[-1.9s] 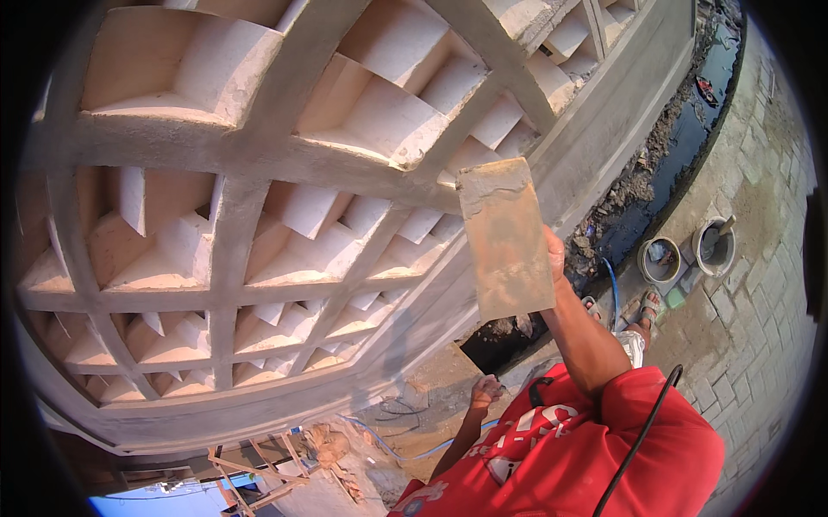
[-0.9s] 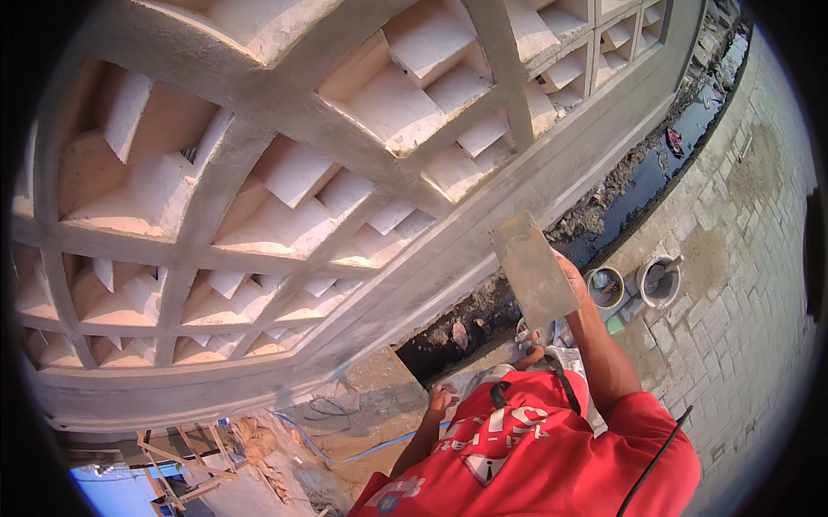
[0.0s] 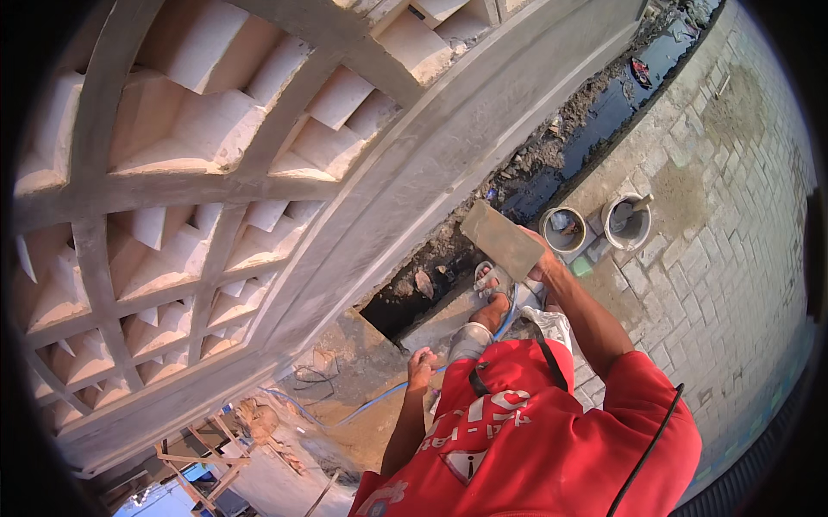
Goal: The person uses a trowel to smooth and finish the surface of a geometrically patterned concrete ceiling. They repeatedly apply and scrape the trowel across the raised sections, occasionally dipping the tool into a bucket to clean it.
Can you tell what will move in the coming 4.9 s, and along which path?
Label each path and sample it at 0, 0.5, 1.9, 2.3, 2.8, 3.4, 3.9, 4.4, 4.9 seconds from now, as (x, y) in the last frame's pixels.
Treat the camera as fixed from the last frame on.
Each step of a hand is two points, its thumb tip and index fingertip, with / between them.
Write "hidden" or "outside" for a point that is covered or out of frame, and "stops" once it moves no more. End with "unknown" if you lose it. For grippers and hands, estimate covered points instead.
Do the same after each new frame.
rectangular steel trowel with wooden handle: (502, 239) (570, 243) (217, 162) (195, 170) (259, 163) (255, 158) (197, 172) (232, 166) (228, 164)
left hand: (429, 352)/(429, 348) (480, 350)/(473, 345) (416, 341)/(417, 339) (408, 346)/(411, 343) (399, 336)/(401, 334) stops
right hand: (517, 231)/(508, 232) (574, 239)/(574, 237) (230, 167)/(235, 108) (196, 174)/(206, 111) (266, 162)/(270, 119) (269, 157)/(275, 111) (201, 172)/(211, 115) (243, 163)/(245, 114) (244, 158)/(240, 112)

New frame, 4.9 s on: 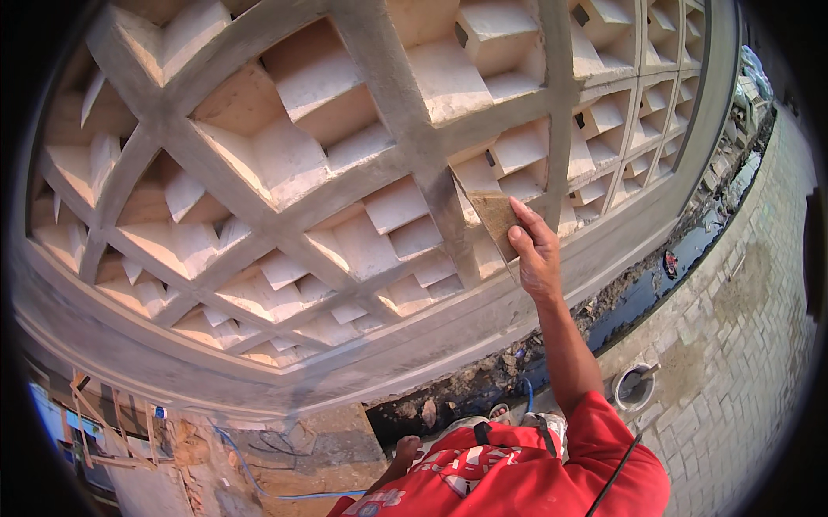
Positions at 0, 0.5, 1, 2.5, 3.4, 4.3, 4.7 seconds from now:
rectangular steel trowel with wooden handle: (489, 222) (516, 222) (495, 214) (496, 249) (507, 257) (493, 213) (488, 234)
left hand: (418, 436)/(418, 436) (418, 432)/(420, 432) (418, 435)/(420, 434) (420, 438)/(421, 438) (403, 448)/(404, 444) (404, 447)/(406, 448) (410, 447)/(411, 448)
right hand: (515, 227)/(512, 201) (544, 231)/(538, 206) (524, 219)/(518, 195) (517, 254)/(520, 232) (528, 273)/(532, 243) (518, 217)/(514, 186) (508, 237)/(506, 209)

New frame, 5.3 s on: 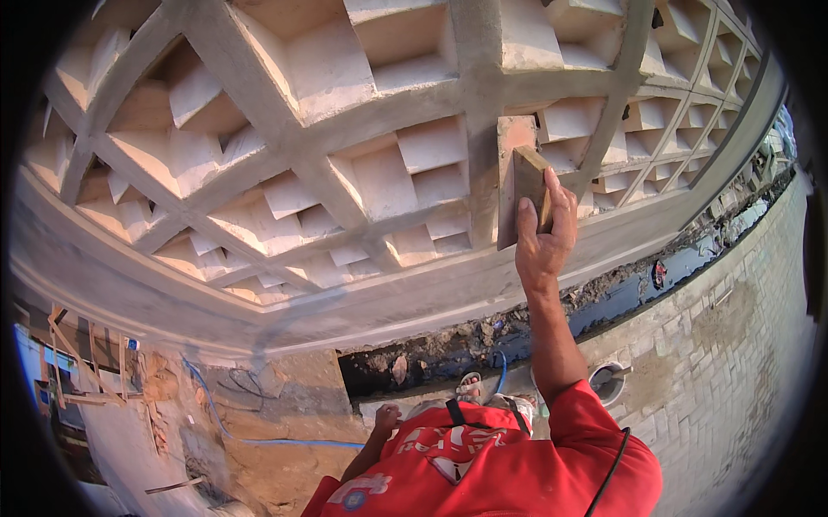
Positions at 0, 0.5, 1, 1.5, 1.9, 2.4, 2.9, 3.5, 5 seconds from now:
rectangular steel trowel with wooden handle: (520, 181) (513, 202) (537, 242) (528, 225) (523, 227) (516, 289) (513, 253) (425, 234) (492, 227)
left hand: (396, 407)/(397, 406) (387, 410)/(388, 410) (389, 410)/(390, 410) (379, 413)/(381, 413) (381, 414)/(383, 413) (381, 413)/(382, 412) (372, 412)/(374, 411) (373, 419)/(375, 418) (372, 401)/(373, 402)
right hand: (525, 206)/(545, 172) (514, 232)/(532, 202) (554, 254)/(559, 229) (547, 229)/(546, 207) (543, 230)/(541, 210) (533, 295)/(521, 270) (524, 261)/(529, 232) (435, 244)/(460, 217) (502, 229)/(520, 207)

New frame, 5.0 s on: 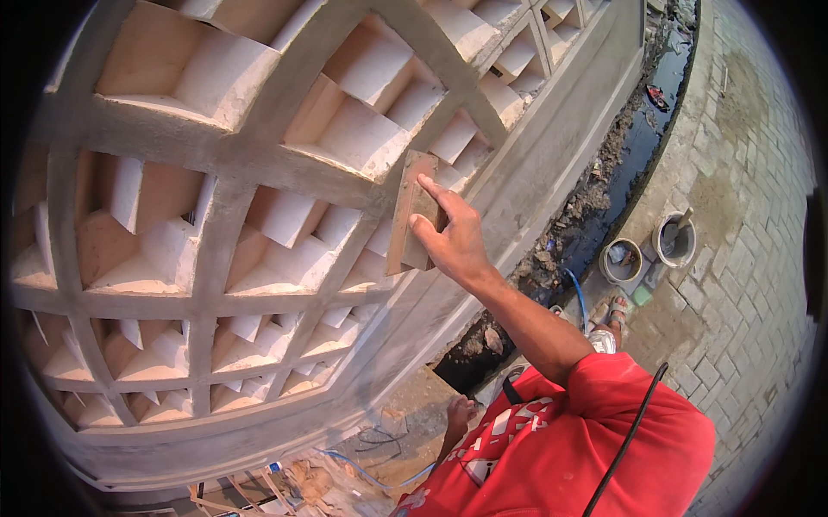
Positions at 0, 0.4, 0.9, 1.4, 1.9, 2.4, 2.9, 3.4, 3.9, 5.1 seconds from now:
rectangular steel trowel with wooden handle: (413, 215) (413, 225) (429, 197) (404, 237) (428, 205) (420, 211) (395, 252) (409, 288) (465, 164) (498, 133)
left hand: (465, 398)/(468, 397) (465, 399)/(465, 396) (467, 403)/(469, 400) (468, 399)/(470, 398) (472, 390)/(474, 390) (488, 384)/(489, 383) (486, 389)/(488, 388) (481, 396)/(482, 395) (475, 403)/(477, 399) (480, 385)/(482, 382)
right hand: (423, 210)/(429, 171) (418, 230)/(422, 191) (437, 200)/(443, 162) (412, 241)/(417, 199) (430, 199)/(440, 165) (423, 206)/(427, 172) (407, 242)/(406, 207) (415, 290)/(404, 252) (473, 142)/(462, 133) (506, 104)/(490, 101)

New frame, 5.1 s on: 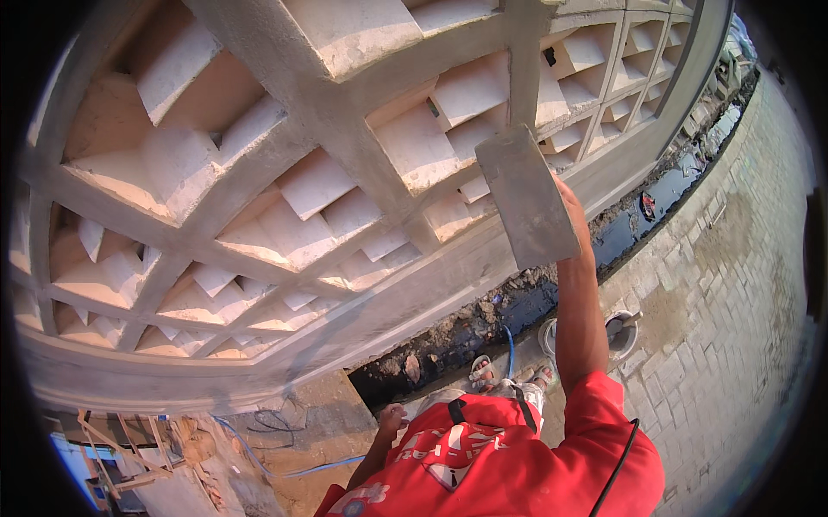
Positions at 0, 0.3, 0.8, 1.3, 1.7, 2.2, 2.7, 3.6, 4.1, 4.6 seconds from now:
rectangular steel trowel with wooden handle: (528, 198) (532, 182) (559, 167) (618, 157) (583, 102) (562, 121) (569, 114) (564, 129) (549, 168) (584, 143)
left hand: (399, 408)/(401, 405) (397, 402)/(399, 401) (393, 406)/(396, 404) (411, 403)/(412, 402) (417, 409)/(418, 408) (455, 422)/(457, 422) (466, 419)/(466, 417) (470, 420)/(468, 417) (474, 413)/(474, 412) (491, 416)/(483, 414)
right hand: (547, 177)/(533, 167) (559, 171)/(544, 147) (582, 155)/(576, 132) (634, 143)/(622, 132) (599, 77)/(581, 71) (574, 102)/(559, 92) (584, 93)/(568, 83) (573, 109)/(559, 99) (563, 153)/(553, 141) (606, 140)/(597, 108)

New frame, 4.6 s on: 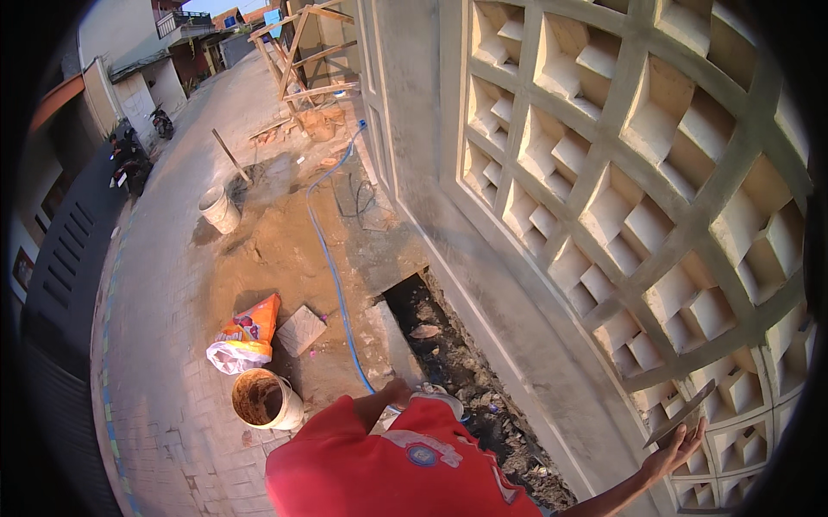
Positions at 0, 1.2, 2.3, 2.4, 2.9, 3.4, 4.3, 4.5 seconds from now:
rectangular steel trowel with wooden handle: (681, 415) (701, 381) (687, 370) (691, 368) (734, 374) (771, 383) (774, 371) (787, 341)
left hand: (398, 402)/(400, 394) (391, 383)/(384, 383) (410, 373)/(410, 373) (412, 368)/(412, 368) (420, 362)/(420, 364) (422, 365)/(425, 366) (446, 362)/(447, 362) (444, 365)/(445, 366)
right hand: (687, 427)/(704, 418) (708, 389)/(719, 378) (696, 380)/(706, 378) (701, 379)/(710, 378) (747, 384)/(756, 380) unknown

